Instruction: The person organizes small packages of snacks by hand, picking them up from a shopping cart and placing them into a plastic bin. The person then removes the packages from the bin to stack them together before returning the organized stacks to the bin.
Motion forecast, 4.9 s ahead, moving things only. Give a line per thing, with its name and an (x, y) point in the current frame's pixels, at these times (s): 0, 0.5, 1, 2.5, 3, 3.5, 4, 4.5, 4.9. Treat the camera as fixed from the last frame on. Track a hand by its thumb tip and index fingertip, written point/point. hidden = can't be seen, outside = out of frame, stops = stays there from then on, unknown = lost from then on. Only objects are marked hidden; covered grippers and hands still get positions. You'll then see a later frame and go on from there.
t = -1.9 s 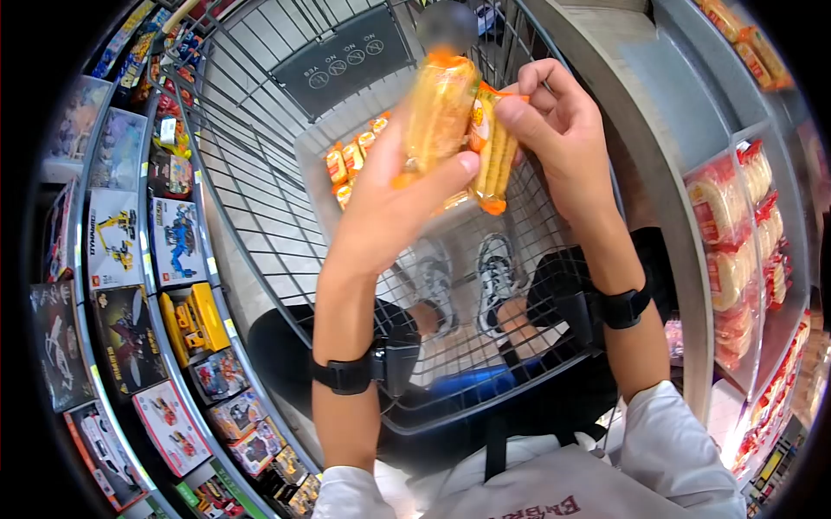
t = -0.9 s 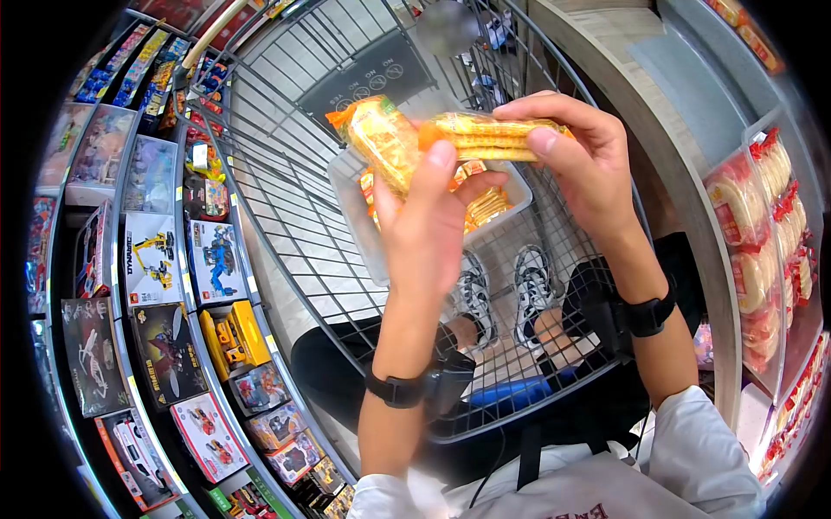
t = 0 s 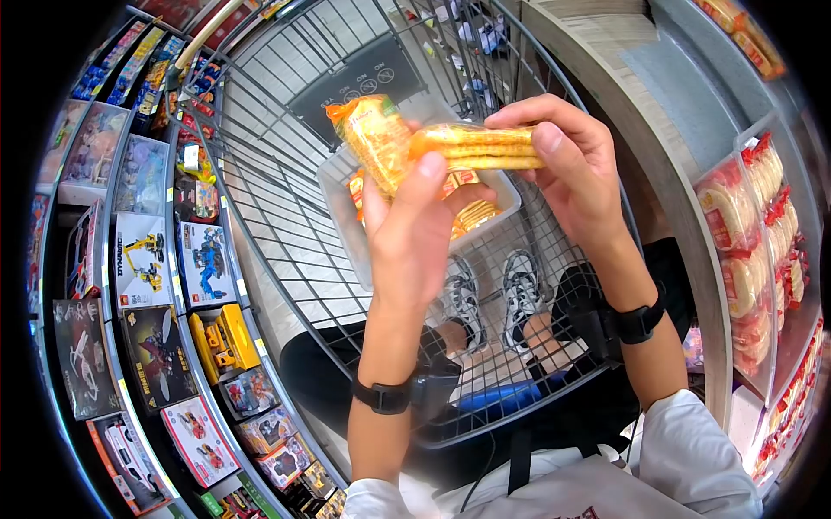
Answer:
orange rice cracker packet: (476, 147) (456, 278) stops
orange rice cracker packet: (377, 140) (429, 131) (481, 149) (502, 277) stops
orange rice cracker packet: hidden hidden hidden hidden hidden hidden (467, 155) (485, 177) (495, 180)
orange rice cracker packet: hidden hidden hidden hidden hidden hidden (421, 142) (388, 202) (375, 210)
left hand: (425, 153)/(415, 118) (443, 158)/(437, 111) (506, 197)/(485, 131) (448, 138)/(434, 147) (479, 127)/(471, 140) (490, 143)/(465, 131) (439, 130)/(440, 112) (416, 197)/(429, 118) (402, 213)/(432, 130)
right hand: (536, 128)/(498, 123) (518, 131)/(488, 100) (528, 122)/(503, 91) (511, 119)/(506, 132) (505, 149)/(502, 151) (504, 159)/(499, 156) (475, 158)/(478, 134) (509, 169)/(463, 124) (529, 170)/(454, 135)

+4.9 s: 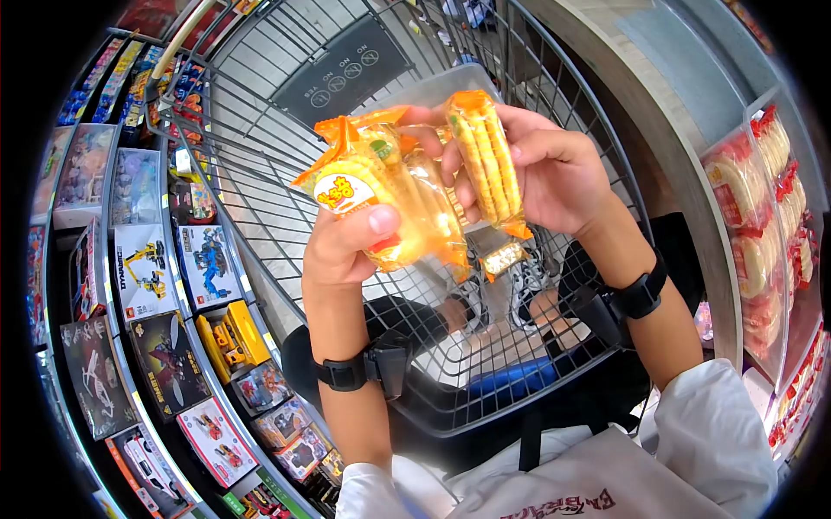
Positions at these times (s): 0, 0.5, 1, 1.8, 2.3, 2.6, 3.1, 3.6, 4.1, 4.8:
orange rice cracker packet: (487, 162) (461, 124) (458, 160) hidden hidden (386, 148) (410, 149) (441, 157) (528, 285) (528, 285)
orange rice cracker packet: (360, 204) (364, 194) (368, 199) (403, 177) (420, 159) (481, 300) stops
orange rice cracker packet: (405, 179) (408, 173) (409, 171) (394, 128) (367, 132) (320, 167) (318, 184) (300, 176) (385, 147) (403, 150)
left hand: (385, 208)/(415, 112) (399, 193)/(406, 93) (410, 201)/(421, 95) (433, 192)/(423, 98) (351, 172)/(391, 109) (254, 145)/(314, 99) (239, 170)/(315, 98) (234, 159)/(278, 102) (340, 138)/(373, 99) (369, 139)/(387, 112)
right hand: (524, 149)/(439, 116) (462, 162)/(476, 99) (494, 134)/(477, 113) (446, 223)/(436, 166) (464, 200)/(459, 158) (477, 159)/(457, 142) (447, 201)/(441, 145) (487, 171)/(463, 144) (440, 185)/(435, 148) (454, 184)/(431, 143)

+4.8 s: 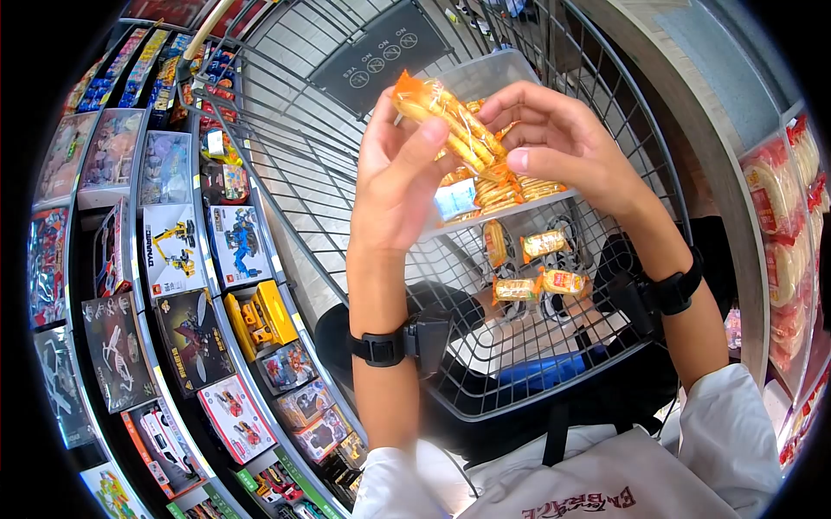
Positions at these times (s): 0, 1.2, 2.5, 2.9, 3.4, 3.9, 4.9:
orange rice cracker packet: (452, 126) (558, 210) stops
left hand: (422, 109)/(437, 87) (532, 107)/(527, 115) (544, 217)/(495, 169) (474, 112)/(451, 125) (465, 112)/(442, 125) (482, 179)/(473, 160) (401, 309)/(403, 242)
right hand: (506, 158)/(482, 118) (585, 46)/(588, 73) (532, 116)/(529, 120) (536, 90)/(537, 92) (534, 88)/(537, 89) (523, 109)/(525, 110) (489, 176)/(486, 151)

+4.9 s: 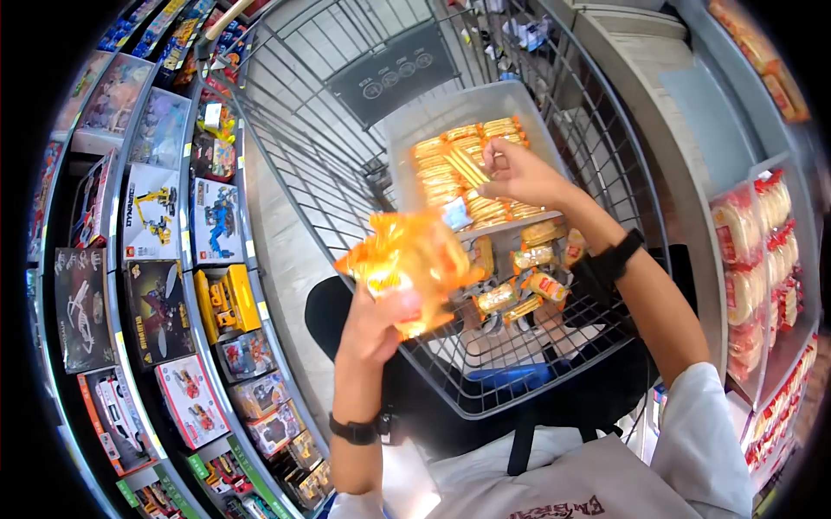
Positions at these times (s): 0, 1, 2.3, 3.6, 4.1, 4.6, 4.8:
orange rice cracker packet: (467, 167) (651, 323) (503, 336) hidden hidden hidden hidden
orange rice cracker packet: (428, 257) (408, 275) (445, 324) (529, 294) (479, 298) (531, 287) (536, 288)
orange rice cracker packet: (392, 279) (394, 318) (426, 364) (441, 326) (440, 316) (454, 320) (453, 319)
left hand: (417, 294)/(419, 237) (437, 348)/(428, 296) (445, 400)/(476, 320) (430, 346)/(463, 298) (452, 320)/(463, 290) (435, 326)/(475, 288) (436, 324)/(474, 288)
right hand: (489, 194)/(491, 172) (678, 329)/(619, 291) (528, 353)/(527, 312) (550, 312)/(531, 292) (487, 346)/(488, 308) (553, 310)/(513, 286) (555, 307)/(516, 283)

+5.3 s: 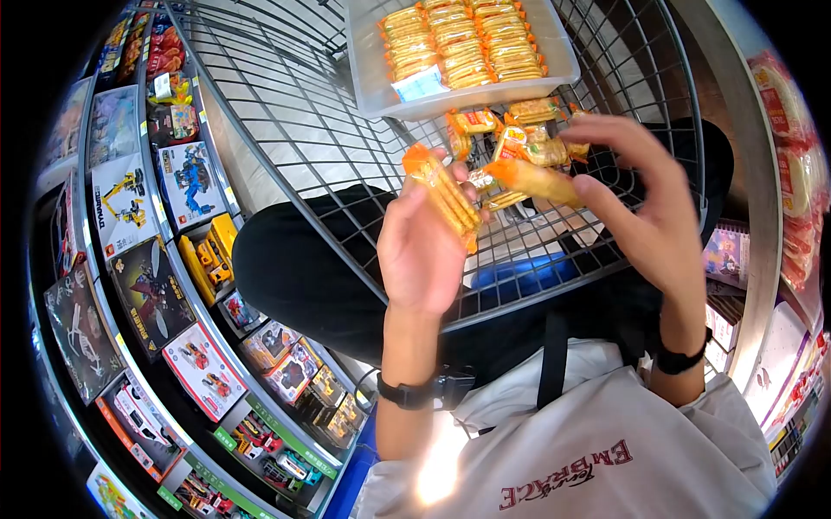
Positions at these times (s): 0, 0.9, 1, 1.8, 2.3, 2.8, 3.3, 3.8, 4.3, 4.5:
orange rice cracker packet: (444, 197) (467, 203) (471, 207) (520, 200) stops
small blue and white sachet: (419, 86) (419, 86) (419, 86) (421, 93) (406, 114) (437, 174) stops
left hand: (409, 189)/(445, 150) (473, 185)/(466, 162) (497, 191)/(478, 169) (422, 96)/(423, 73) (429, 110)/(442, 87) (404, 101)/(421, 53) (428, 110)/(430, 44) (433, 109)/(431, 44) (421, 95)/(430, 41) (421, 87)/(430, 33)

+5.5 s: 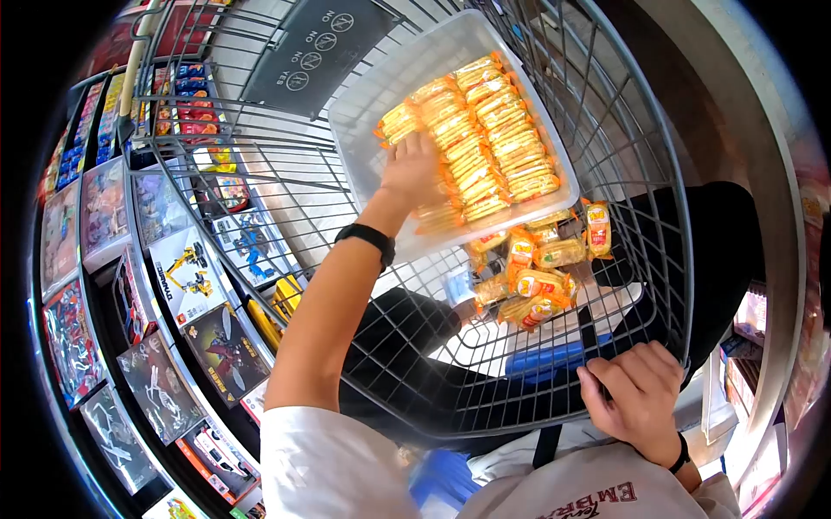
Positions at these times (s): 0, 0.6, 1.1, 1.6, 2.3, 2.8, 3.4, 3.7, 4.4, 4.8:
stack of orange rice cracker packets: (426, 175) (425, 177) (421, 177) (420, 179) (346, 465) (429, 450) (444, 469) (450, 459) (448, 448) (446, 439)
left hand: (443, 198)/(421, 129) (441, 196)/(423, 127) (443, 191)/(421, 128) (437, 192)/(420, 128) (344, 454)/(384, 289) (433, 413)/(463, 302) (437, 427)/(464, 321) (438, 433)/(462, 331) (439, 435)/(456, 331) (422, 456)/(435, 358)
right hand: (587, 370)/(598, 366) (587, 373)/(597, 367) (585, 369)/(595, 364) (588, 369)/(597, 355) (564, 427)/(589, 356) (499, 449)/(502, 384) (508, 472)/(497, 415) (510, 468)/(504, 403) (506, 463)/(509, 371) (510, 450)/(515, 354)

